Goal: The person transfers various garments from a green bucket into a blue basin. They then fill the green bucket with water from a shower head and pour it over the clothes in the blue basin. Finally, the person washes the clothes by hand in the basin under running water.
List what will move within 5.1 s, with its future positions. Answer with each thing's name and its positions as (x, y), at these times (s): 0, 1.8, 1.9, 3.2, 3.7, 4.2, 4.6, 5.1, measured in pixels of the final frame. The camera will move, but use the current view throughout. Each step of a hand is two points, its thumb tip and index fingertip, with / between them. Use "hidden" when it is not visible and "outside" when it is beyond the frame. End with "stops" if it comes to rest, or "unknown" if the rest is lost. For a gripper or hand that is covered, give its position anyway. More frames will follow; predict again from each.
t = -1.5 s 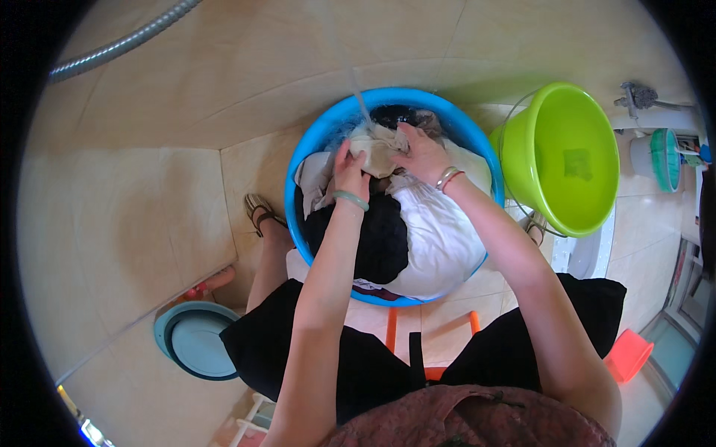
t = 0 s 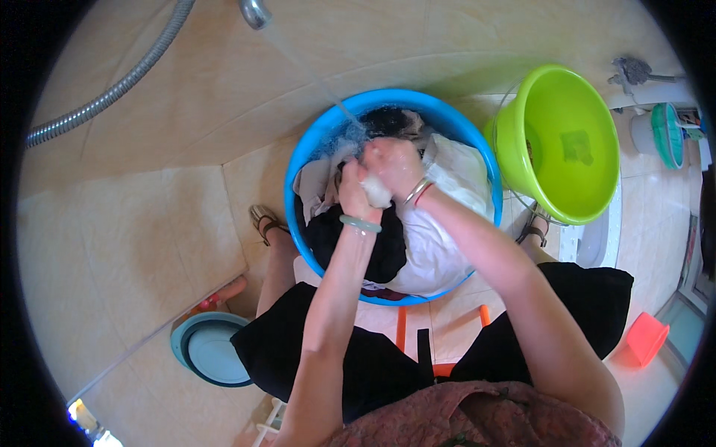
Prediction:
small white cloth: (376, 188) (382, 167) (379, 159) (390, 179) (411, 178) (405, 197) (392, 194) (451, 163)
left hand: (351, 158)/(362, 161) (350, 150)/(362, 145) (346, 149)/(358, 143) (365, 161)/(384, 151) (399, 175)/(403, 163) (429, 208)/(424, 190) (421, 212)/(413, 212) (475, 179)/(455, 140)
right hand: (366, 154)/(373, 157) (391, 137)/(399, 139) (393, 132)/(400, 133) (384, 189)/(387, 160) (396, 161)/(397, 149) (379, 177)/(371, 164) (389, 161)/(396, 177) (470, 128)/(473, 132)

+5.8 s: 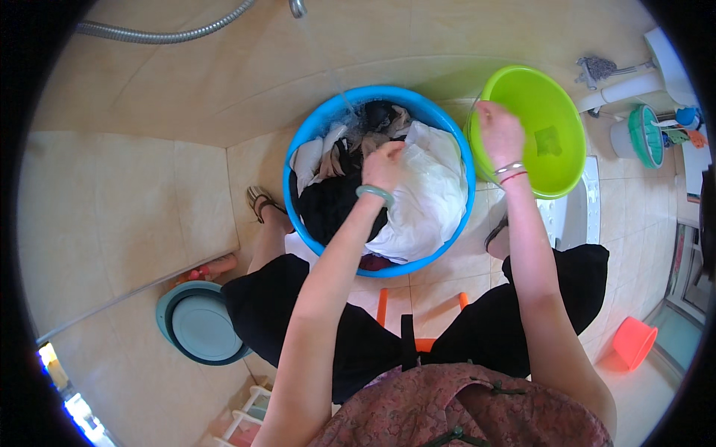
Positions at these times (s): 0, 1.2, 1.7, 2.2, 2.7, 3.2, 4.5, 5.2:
black and beige garment: (349, 156) (339, 131) (359, 138) (367, 158) (368, 159) (366, 150) (369, 152) (371, 154)
left hand: (398, 153)/(400, 147) (317, 103)/(319, 95) (337, 149)/(318, 134) (364, 162)/(360, 151) (362, 149)/(356, 151) (347, 123)/(367, 118) (366, 155)/(360, 138) (359, 144)/(364, 139)
right hand: (477, 113)/(474, 112) (369, 152)/(370, 121) (395, 128)/(382, 97) (370, 153)/(375, 142) (374, 146)/(370, 143) (346, 207)/(329, 196) (381, 153)/(375, 138) (372, 143)/(372, 138)

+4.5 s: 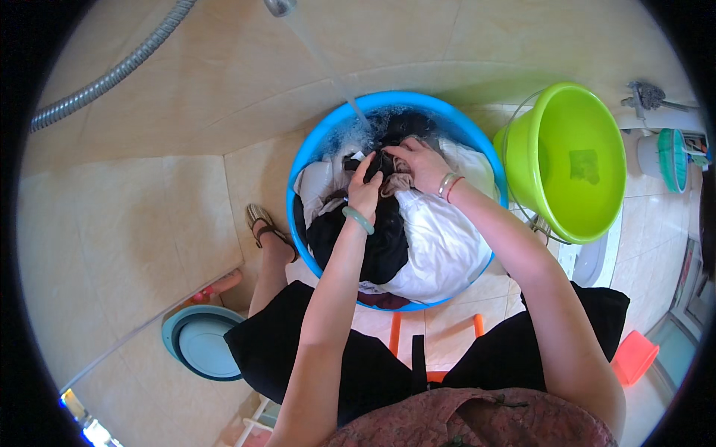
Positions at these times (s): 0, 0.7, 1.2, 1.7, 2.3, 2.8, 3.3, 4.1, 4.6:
black and beige garment: (386, 170) (387, 170) (380, 196) (391, 200) (391, 165) (384, 171) (391, 171) (397, 201) (376, 203)
left hand: (382, 174)/(375, 152) (374, 162)/(379, 153) (353, 154)/(380, 137) (358, 164)/(390, 164) (351, 171)/(355, 161) (381, 173)/(374, 160) (381, 166)/(382, 159) (368, 161)/(396, 139) (371, 165)/(389, 166)
right hand: (399, 173)/(393, 155) (389, 158)/(389, 151) (363, 267)/(351, 245) (360, 225)/(373, 212) (425, 139)/(425, 127) (388, 168)/(387, 158) (385, 166)/(384, 150) (361, 267)/(352, 251) (380, 201)/(390, 193)

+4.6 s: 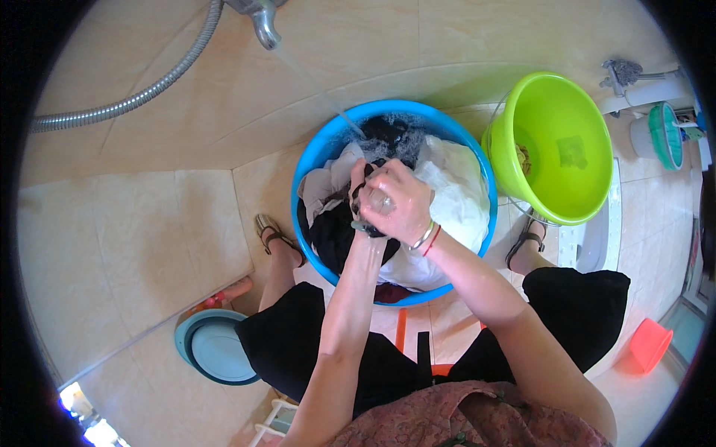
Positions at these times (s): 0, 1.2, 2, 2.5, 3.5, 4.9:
black and beige garment: (378, 192) (391, 176) (385, 192) (373, 196) (384, 173) (416, 189)
left hand: (374, 162)/(389, 162) (385, 174)/(377, 163) (356, 161)/(385, 155) (356, 168)/(377, 160) (399, 180)/(383, 163) (383, 189)/(409, 171)
right hand: (380, 188)/(388, 180) (393, 163)/(394, 154) (347, 249)/(337, 225) (367, 183)/(376, 179) (396, 166)/(399, 157) (457, 143)/(430, 132)

